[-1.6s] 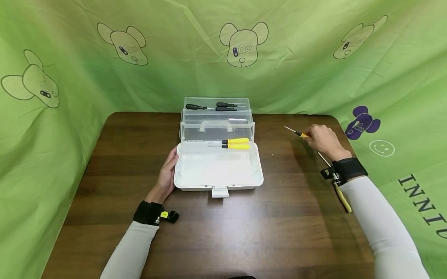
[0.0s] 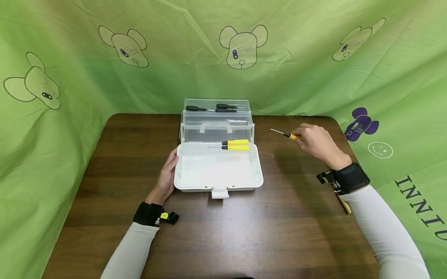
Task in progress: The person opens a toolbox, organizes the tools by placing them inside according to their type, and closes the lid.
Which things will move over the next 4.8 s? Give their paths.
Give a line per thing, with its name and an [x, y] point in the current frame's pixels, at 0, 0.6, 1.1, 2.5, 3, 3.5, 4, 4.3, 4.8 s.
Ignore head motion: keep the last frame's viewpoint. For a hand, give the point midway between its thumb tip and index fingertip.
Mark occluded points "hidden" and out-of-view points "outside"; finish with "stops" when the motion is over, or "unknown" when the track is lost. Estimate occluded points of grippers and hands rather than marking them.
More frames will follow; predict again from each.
yellow-handled screwdriver: [290, 136] [276, 139] [266, 141] [235, 150] [232, 151] stops
right hand: [299, 137] [285, 141] [274, 143] [244, 152] [240, 152] [239, 152] [239, 152] [239, 153] [242, 152]

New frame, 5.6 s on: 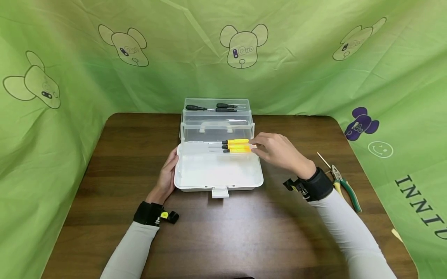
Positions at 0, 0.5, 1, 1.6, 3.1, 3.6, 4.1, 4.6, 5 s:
right hand: [255, 147] [271, 147] [286, 152] [300, 157] [328, 158] [328, 159] [329, 159] [329, 158] [328, 163]

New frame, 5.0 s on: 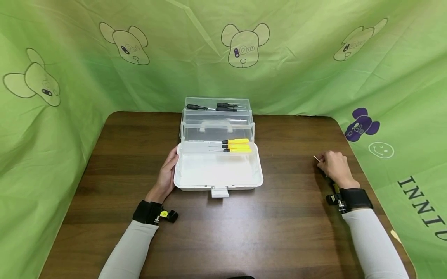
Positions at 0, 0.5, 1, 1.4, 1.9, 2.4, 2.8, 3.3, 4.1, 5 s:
silver hex key: [320, 162] [316, 164] [308, 164] [302, 164] [297, 161] [290, 153] [285, 146] [279, 134] [259, 119] [237, 111]
right hand: [328, 164] [324, 165] [318, 166] [309, 165] [305, 162] [297, 153] [292, 145] [286, 134] [264, 118] [243, 112]

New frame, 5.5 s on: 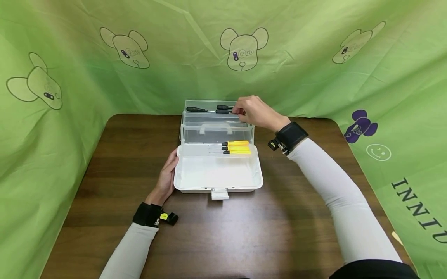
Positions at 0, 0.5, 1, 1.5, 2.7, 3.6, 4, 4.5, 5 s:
right hand: [241, 114] [239, 116] [238, 119] [239, 118] [252, 117] [274, 128] [292, 134] [313, 142] [329, 149]

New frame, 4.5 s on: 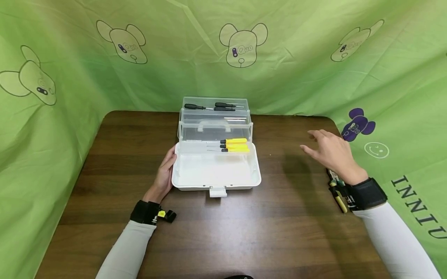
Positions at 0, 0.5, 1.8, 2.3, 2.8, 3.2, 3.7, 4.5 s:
right hand: [311, 140] [327, 147] [343, 180] [342, 186] [346, 192] [346, 193] [344, 195] [339, 194]

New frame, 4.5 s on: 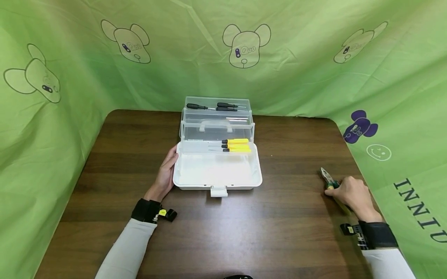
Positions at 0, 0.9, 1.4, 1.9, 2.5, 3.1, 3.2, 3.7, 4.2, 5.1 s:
green and yellow pliers: [335, 187] [313, 175] [292, 168] [268, 165] [244, 163] [224, 166] [223, 165] [217, 172] [215, 173] [215, 175]
right hand: [340, 195] [317, 180] [298, 171] [275, 166] [254, 167] [234, 170] [233, 170] [228, 175] [224, 174] [221, 173]

